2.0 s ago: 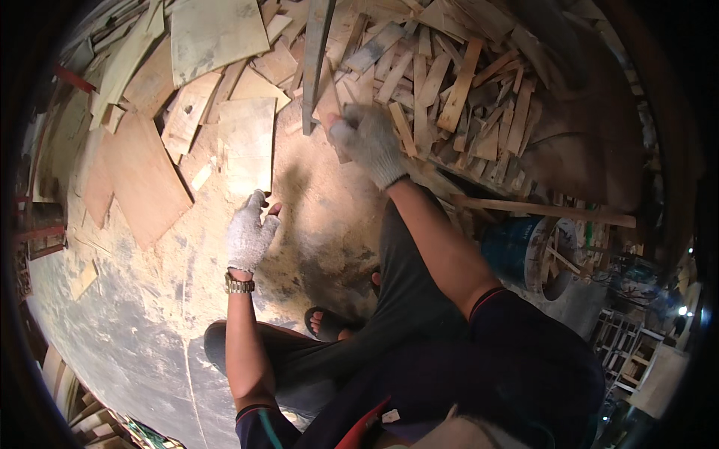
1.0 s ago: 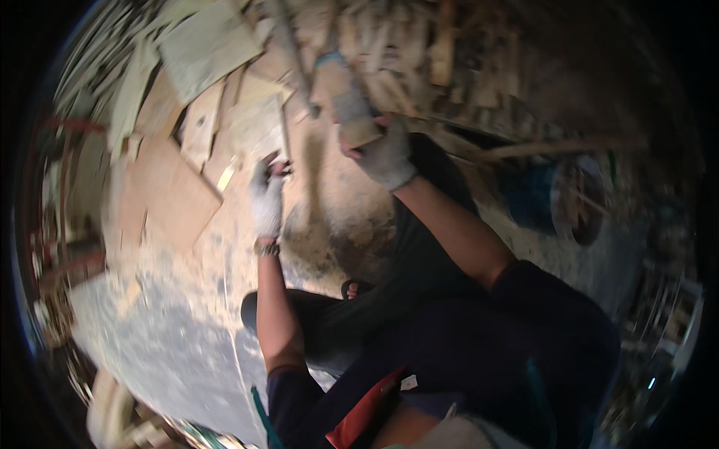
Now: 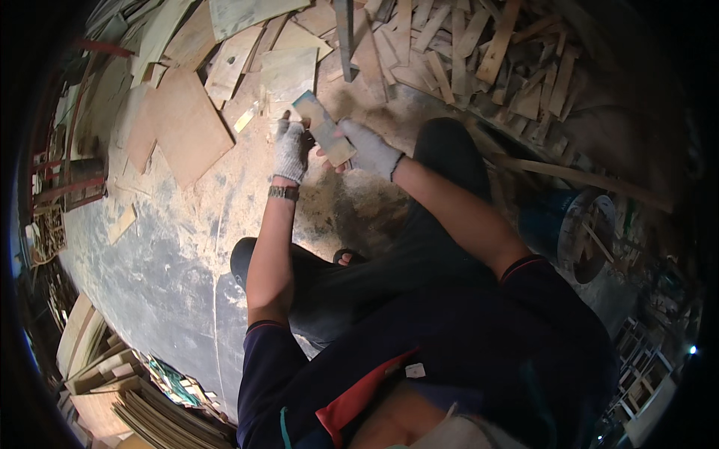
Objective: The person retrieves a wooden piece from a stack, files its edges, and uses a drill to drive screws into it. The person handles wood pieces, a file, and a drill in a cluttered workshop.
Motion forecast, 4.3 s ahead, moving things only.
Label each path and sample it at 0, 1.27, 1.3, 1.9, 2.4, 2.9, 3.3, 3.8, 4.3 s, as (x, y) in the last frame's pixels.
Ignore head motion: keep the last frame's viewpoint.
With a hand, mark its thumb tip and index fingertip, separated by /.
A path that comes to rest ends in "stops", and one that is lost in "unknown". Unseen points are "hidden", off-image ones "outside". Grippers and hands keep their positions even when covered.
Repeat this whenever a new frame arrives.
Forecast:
blue-painted wood block: (324, 128) (301, 138) (301, 138) (300, 130) (303, 126) (302, 125) (301, 127) (300, 137) (303, 134)
left hand: (299, 121)/(292, 111) (263, 125)/(300, 113) (262, 125)/(297, 114) (271, 122)/(296, 121) (283, 123)/(301, 124) (285, 123)/(307, 127) (288, 122)/(307, 129) (294, 125)/(302, 124) (295, 133)/(304, 128)
right hand: (336, 132)/(322, 136) (302, 142)/(314, 158) (302, 141)/(316, 153) (300, 156)/(307, 140) (304, 143)/(319, 144) (307, 141)/(322, 146) (304, 149)/(321, 147) (311, 152)/(321, 144) (315, 154)/(326, 147)

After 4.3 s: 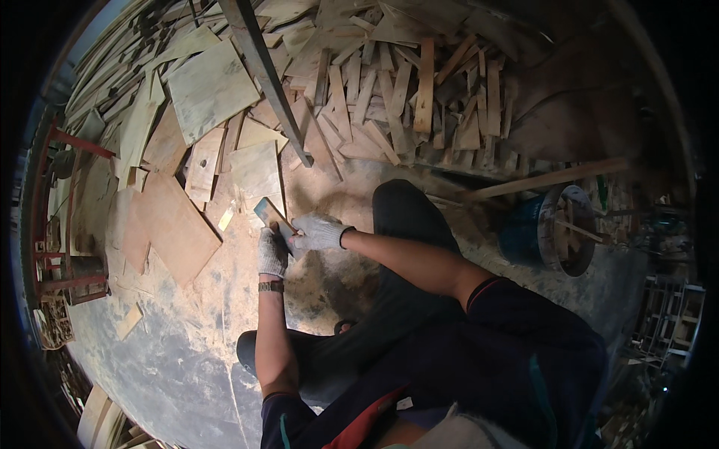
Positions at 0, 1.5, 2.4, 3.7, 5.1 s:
blue-painted wood block: (277, 226) (286, 229) (362, 100) stops
short pale wood slat: hidden (416, 69) (322, 182) (309, 197) hidden
long narrow wood stick: hidden hidden (396, 91) (396, 91) (334, 118)
yellowish wood plank: (425, 86) (434, 110) (450, 101) stops
left hand: (273, 224)/(279, 218) (273, 228)/(278, 225) (322, 181)/(326, 185) (308, 206)/(313, 206) (286, 199)/(295, 193)
right hand: (293, 242)/(301, 233) (429, 76)/(428, 84) (353, 197)/(339, 206) (324, 214)/(324, 218) (343, 122)/(328, 132)

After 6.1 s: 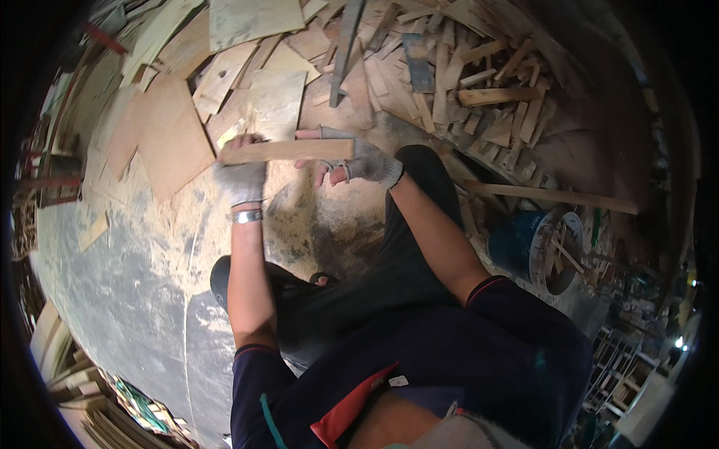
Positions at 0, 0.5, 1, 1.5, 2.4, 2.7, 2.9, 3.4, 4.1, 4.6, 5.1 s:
long narrow wood stick: (288, 150) (255, 184) (395, 330) (601, 421) (659, 385) hidden hidden hidden hidden hidden hidden
flat metal blade with notched tip: hidden hidden hidden hidden (680, 257) (680, 257) (680, 257) (675, 244) (669, 243) (679, 247) hidden
left hand: (219, 152)/(230, 146) (206, 163)/(211, 176) (382, 263)/(389, 268) (430, 439)/(420, 395) (661, 363)/(652, 360) (677, 327)/(675, 320) (687, 292)/(684, 280) (693, 279)/(692, 268) (694, 275)/(695, 265) stops
right hand: (328, 177)/(301, 135) (299, 222)/(315, 234) (373, 334)/(361, 327) (564, 367)/(558, 383) (633, 388)/(634, 382) (664, 338)/(664, 328) (665, 288)/(662, 286) (657, 273)/(656, 269) (657, 267)/(656, 263) (666, 263)/(665, 266) unknown

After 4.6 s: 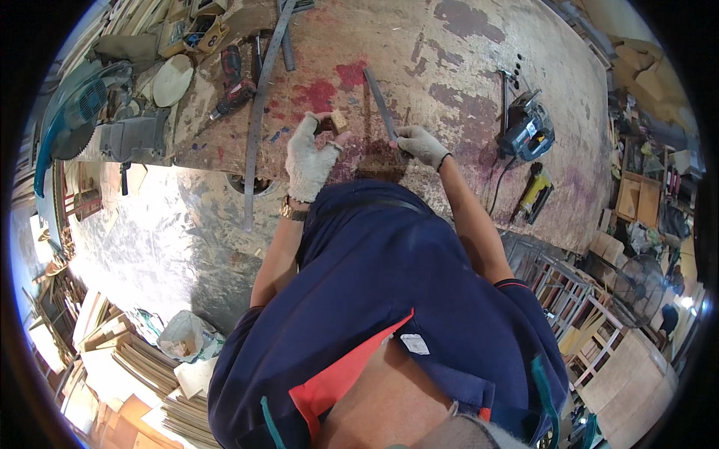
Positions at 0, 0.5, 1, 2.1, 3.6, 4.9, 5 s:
long narrow wood stick: (335, 122) (369, 128) (371, 131) (378, 131) (386, 126) (370, 142) (371, 142)
flat metal blade with notched tip: (381, 107) (512, 80) (475, 68) (473, 86) (498, 83) (485, 113) (493, 114)
left hand: (350, 133)/(331, 117) (380, 137)/(365, 118) (385, 140)/(369, 123) (375, 145)/(372, 129) (389, 140)/(378, 126) (383, 149)/(369, 118) (383, 151)/(370, 120)
right hand: (395, 139)/(395, 144) (411, 101)/(415, 103) (392, 117)/(399, 113) (387, 121)/(397, 118) (401, 116)/(408, 116) (433, 137)/(436, 138) (436, 135)/(440, 136)

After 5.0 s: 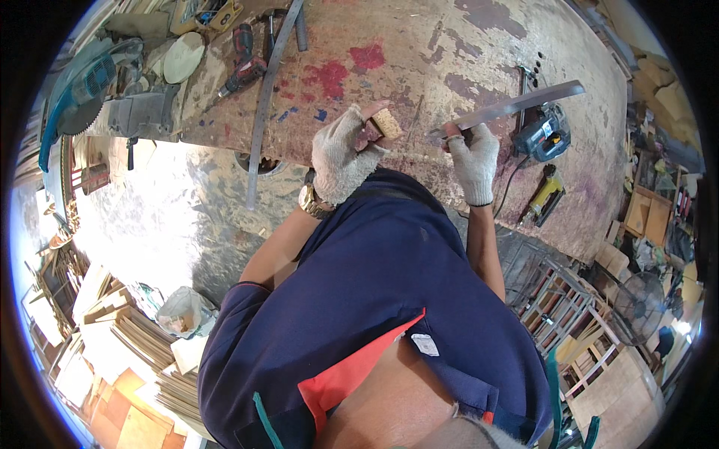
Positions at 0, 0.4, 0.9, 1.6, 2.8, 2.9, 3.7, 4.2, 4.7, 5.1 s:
long narrow wood stick: (379, 126) (384, 137) (394, 145) (395, 146) (392, 149) (392, 149) (367, 131) (368, 132) (373, 135) (384, 146)
flat metal blade with notched tip: (509, 108) (563, 141) (564, 139) (562, 145) (562, 158) (564, 160) (555, 175) (553, 165) (552, 156) (552, 154)
left hand: (391, 137)/(379, 104) (394, 148)/(402, 114) (396, 159)/(400, 121) (402, 162)/(399, 123) (393, 162)/(398, 126) (393, 164)/(398, 126) (384, 149)/(398, 115) (381, 155)/(399, 116) (382, 160)/(399, 114) (394, 160)/(405, 119)
right hand: (449, 124)/(452, 127) (490, 129)/(490, 127) (478, 133)/(475, 130) (467, 138)/(478, 137) (451, 147)/(462, 142) (452, 149)/(462, 143) (475, 152)/(470, 145) (477, 146)/(469, 144) (475, 141)/(470, 139) (471, 136)/(467, 136)

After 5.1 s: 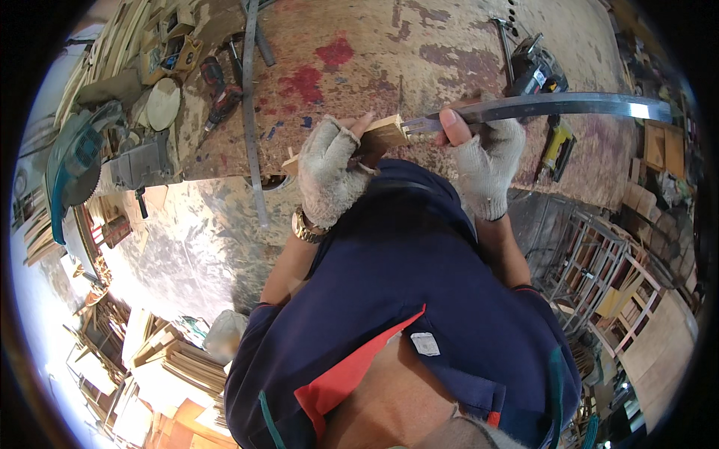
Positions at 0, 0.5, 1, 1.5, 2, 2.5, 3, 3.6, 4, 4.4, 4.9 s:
long narrow wood stick: (362, 141) (379, 147) (383, 153) (379, 159) (365, 65) (349, 8) (352, 9) (352, 6) (353, 5) (355, 6) (362, 12)
flat metal blade with notched tip: (539, 104) (522, 94) (518, 98) (531, 101) outside outside outside outside outside stops
left hand: (378, 152)/(372, 109) (376, 165)/(376, 127) (386, 167)/(381, 134) (387, 173)/(380, 139) (383, 73)/(364, 68) (369, 10)/(346, 16) (371, 12)/(351, 18) (370, 10)/(353, 14) (371, 10)/(353, 13) (373, 11)/(355, 14) (379, 18)/(359, 21)
right hand: (444, 108)/(442, 109) (437, 116)/(439, 122) (442, 117)/(438, 133) (440, 120)/(440, 136) (386, 27)/(402, 25) outside outside outside outside outside outside

